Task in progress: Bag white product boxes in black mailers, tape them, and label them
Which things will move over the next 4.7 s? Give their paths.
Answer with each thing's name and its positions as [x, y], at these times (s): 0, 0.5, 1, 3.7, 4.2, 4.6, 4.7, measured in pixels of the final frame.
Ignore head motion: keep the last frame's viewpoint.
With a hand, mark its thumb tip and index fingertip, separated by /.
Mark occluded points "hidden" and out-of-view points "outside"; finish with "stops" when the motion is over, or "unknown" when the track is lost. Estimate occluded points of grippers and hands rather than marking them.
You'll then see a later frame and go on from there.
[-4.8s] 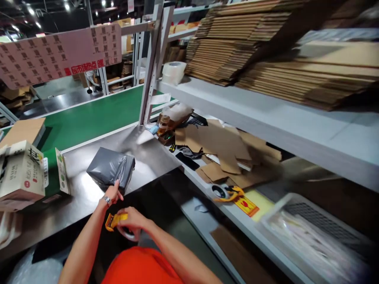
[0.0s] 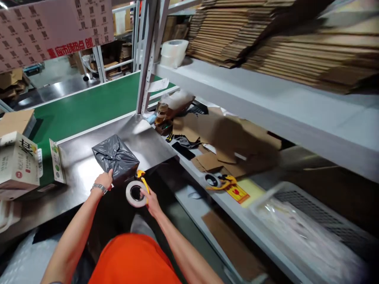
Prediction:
black plastic-wrapped box: [116, 159] [114, 162] [114, 163] [108, 149] [104, 136] [105, 142] [105, 144]
clear tape roll with yellow dispenser: [137, 192] [114, 213] [130, 215] [133, 143] [134, 148] [133, 147] [132, 144]
left hand: [112, 171]/[112, 184] [111, 175]/[110, 177] [113, 190]/[112, 195] [97, 146]/[93, 155] [95, 129]/[85, 130] unknown
right hand: [140, 191]/[139, 184] [111, 206]/[111, 193] [130, 216]/[125, 203] [135, 143]/[127, 138] [134, 147]/[129, 143] [135, 149]/[129, 143] [135, 145]/[128, 141]

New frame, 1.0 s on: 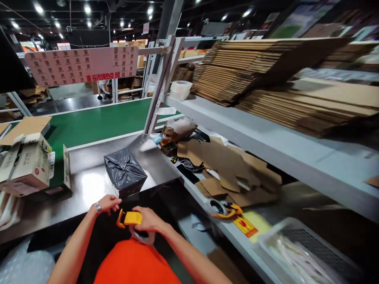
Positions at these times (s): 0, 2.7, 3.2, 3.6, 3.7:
black plastic-wrapped box: [125, 172] [119, 160] [115, 147] [116, 152] [117, 154]
clear tape roll with yellow dispenser: [137, 226] [142, 158] [143, 162] [143, 161] [142, 158]
left hand: [122, 199]/[120, 204] [110, 155]/[104, 162] [110, 139]/[100, 139] unknown
right hand: [136, 228]/[131, 214] [144, 157]/[136, 152] [143, 161]/[138, 157] [144, 163]/[138, 157] [144, 159]/[137, 155]

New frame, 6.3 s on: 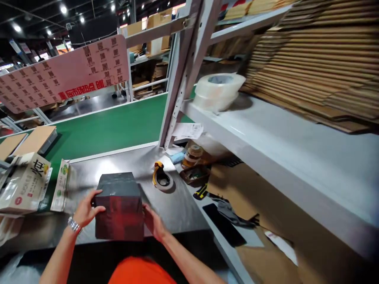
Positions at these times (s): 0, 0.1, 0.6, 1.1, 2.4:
black plastic-wrapped box: [120, 207] [116, 198] [105, 192] stops
white shipping label: [188, 130] [188, 130] [188, 130] [170, 143] [66, 218]
left hand: [103, 204]/[100, 191] [92, 200]/[90, 184] [91, 235]/[87, 230] [121, 230]/[120, 218] [82, 206]/[83, 211]
right hand: [145, 207]/[139, 205] [142, 213]/[134, 211] [193, 161]/[194, 160] [168, 149]/[170, 156] [81, 210]/[89, 206]

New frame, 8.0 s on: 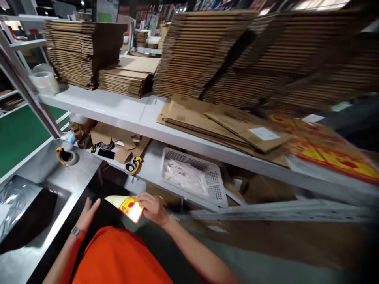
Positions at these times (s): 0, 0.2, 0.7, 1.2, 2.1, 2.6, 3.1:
red and yellow fragile sticker: [131, 209] [120, 210] [104, 200] [90, 203] [60, 219] [28, 196] [17, 195]
pale yellow sticker backing sheet: [120, 204] [109, 196] [91, 198] [78, 215] [44, 227] [8, 243] outside
left hand: [99, 198]/[98, 197] [104, 196]/[104, 191] [82, 200]/[85, 194] [67, 206]/[67, 214] [37, 210]/[39, 221] outside outside
right hand: [142, 205]/[139, 209] [131, 205]/[126, 209] [101, 200]/[100, 195] [85, 199]/[82, 196] [54, 203]/[60, 205] [23, 184]/[39, 183] [21, 187]/[25, 188]

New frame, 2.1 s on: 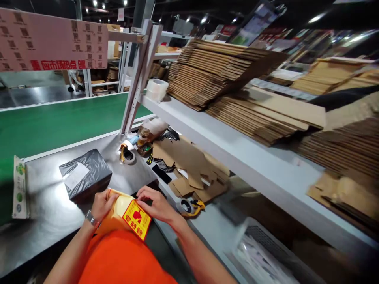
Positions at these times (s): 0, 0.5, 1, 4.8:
red and yellow fragile sticker: [137, 219] [118, 177] [97, 164] hidden
pale yellow sticker backing sheet: [120, 213] [91, 203] [50, 230] outside
left hand: [118, 193]/[112, 202] [69, 197]/[75, 207] [28, 230]/[35, 241] [176, 266]/[166, 252]
right hand: [137, 200]/[139, 204] [119, 166]/[124, 170] [99, 160]/[100, 162] [263, 261]/[269, 265]

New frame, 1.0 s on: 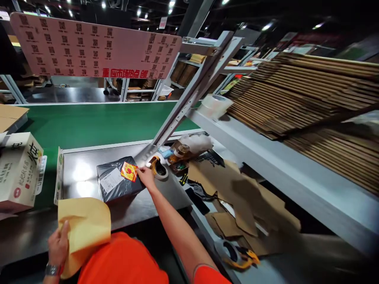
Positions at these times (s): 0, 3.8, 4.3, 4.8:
pale yellow sticker backing sheet: [85, 229] outside outside hidden
left hand: [69, 223]/[69, 235] outside outside [154, 269]/[150, 251]
right hand: [135, 169]/[136, 171] outside outside [239, 248]/[238, 228]

